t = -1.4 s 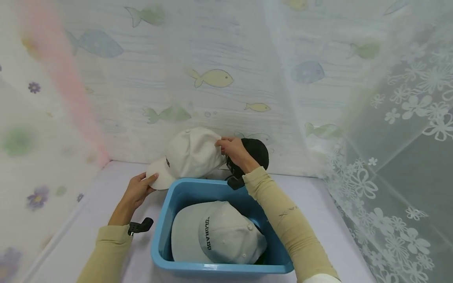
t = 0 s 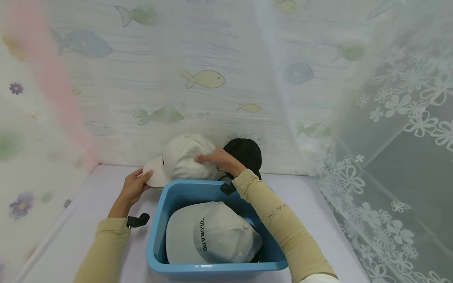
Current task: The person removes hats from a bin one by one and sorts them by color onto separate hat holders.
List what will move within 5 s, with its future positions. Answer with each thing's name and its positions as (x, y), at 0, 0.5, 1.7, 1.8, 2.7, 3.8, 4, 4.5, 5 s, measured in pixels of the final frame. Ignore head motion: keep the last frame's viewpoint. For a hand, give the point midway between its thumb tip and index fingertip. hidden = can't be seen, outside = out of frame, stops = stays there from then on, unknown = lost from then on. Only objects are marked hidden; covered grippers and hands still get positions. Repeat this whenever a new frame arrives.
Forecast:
white cap with small dark logo: (185, 158) (186, 158) (178, 167) stops
left hand: (149, 169) (149, 172) (178, 151) (186, 153) (245, 200) (240, 230) (238, 228) (234, 223) (234, 214)
right hand: (202, 154) (204, 154) (239, 190) (246, 198) (261, 231) stops

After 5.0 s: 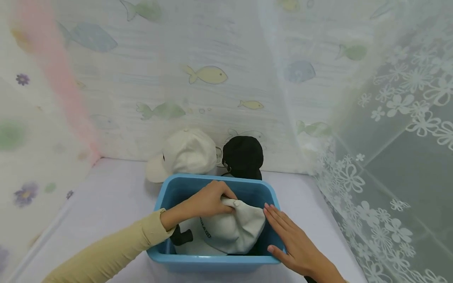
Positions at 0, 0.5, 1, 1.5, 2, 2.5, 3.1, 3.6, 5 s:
white Colorado cap: (224, 228) (225, 224) (221, 216) (210, 177) (182, 134) (186, 139) (189, 148) (191, 151) (186, 151)
left hand: (236, 209) (234, 204) (225, 192) (208, 152) (176, 107) (179, 114) (194, 126) (194, 132) (156, 133)

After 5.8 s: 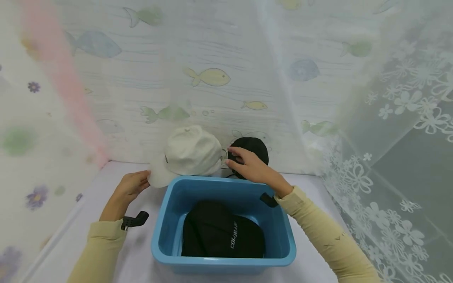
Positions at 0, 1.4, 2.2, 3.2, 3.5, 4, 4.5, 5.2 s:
left hand: (148, 170) (154, 159) (154, 159) (154, 162) (156, 163) (156, 165) (150, 172) (171, 189)
right hand: (225, 154) (207, 139) (204, 150) (205, 150) (204, 153) (203, 154) (205, 150) (201, 197)

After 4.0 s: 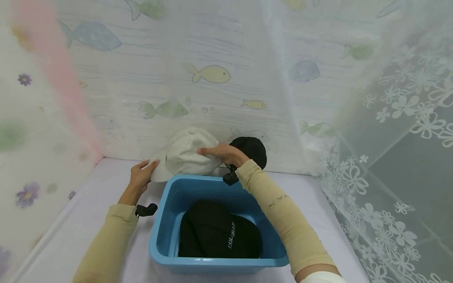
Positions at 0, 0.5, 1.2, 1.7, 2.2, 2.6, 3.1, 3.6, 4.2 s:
black Colorado cap: (219, 230) (219, 230) (219, 230) (219, 230) (217, 240) (218, 240) (218, 239) (219, 236) (224, 231)
left hand: (153, 160) (147, 167) (168, 185) (175, 209) stops
right hand: (201, 150) (204, 147) (199, 193) (198, 222) (196, 224) (195, 226) (197, 229) (200, 226) (206, 219)

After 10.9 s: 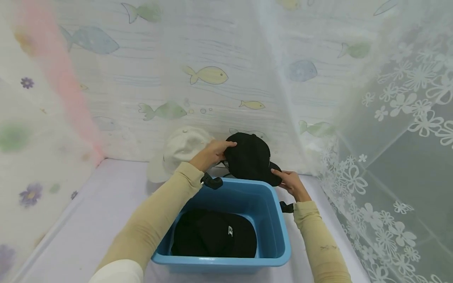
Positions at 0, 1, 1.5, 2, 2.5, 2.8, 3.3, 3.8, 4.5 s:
left hand: (232, 144) (230, 142) (229, 144) (226, 144) (236, 140) (241, 142) (214, 163) (182, 193) (172, 216)
right hand: (272, 172) (269, 171) (267, 172) (270, 177) (271, 169) (264, 172) (244, 194) (223, 206) (191, 226)

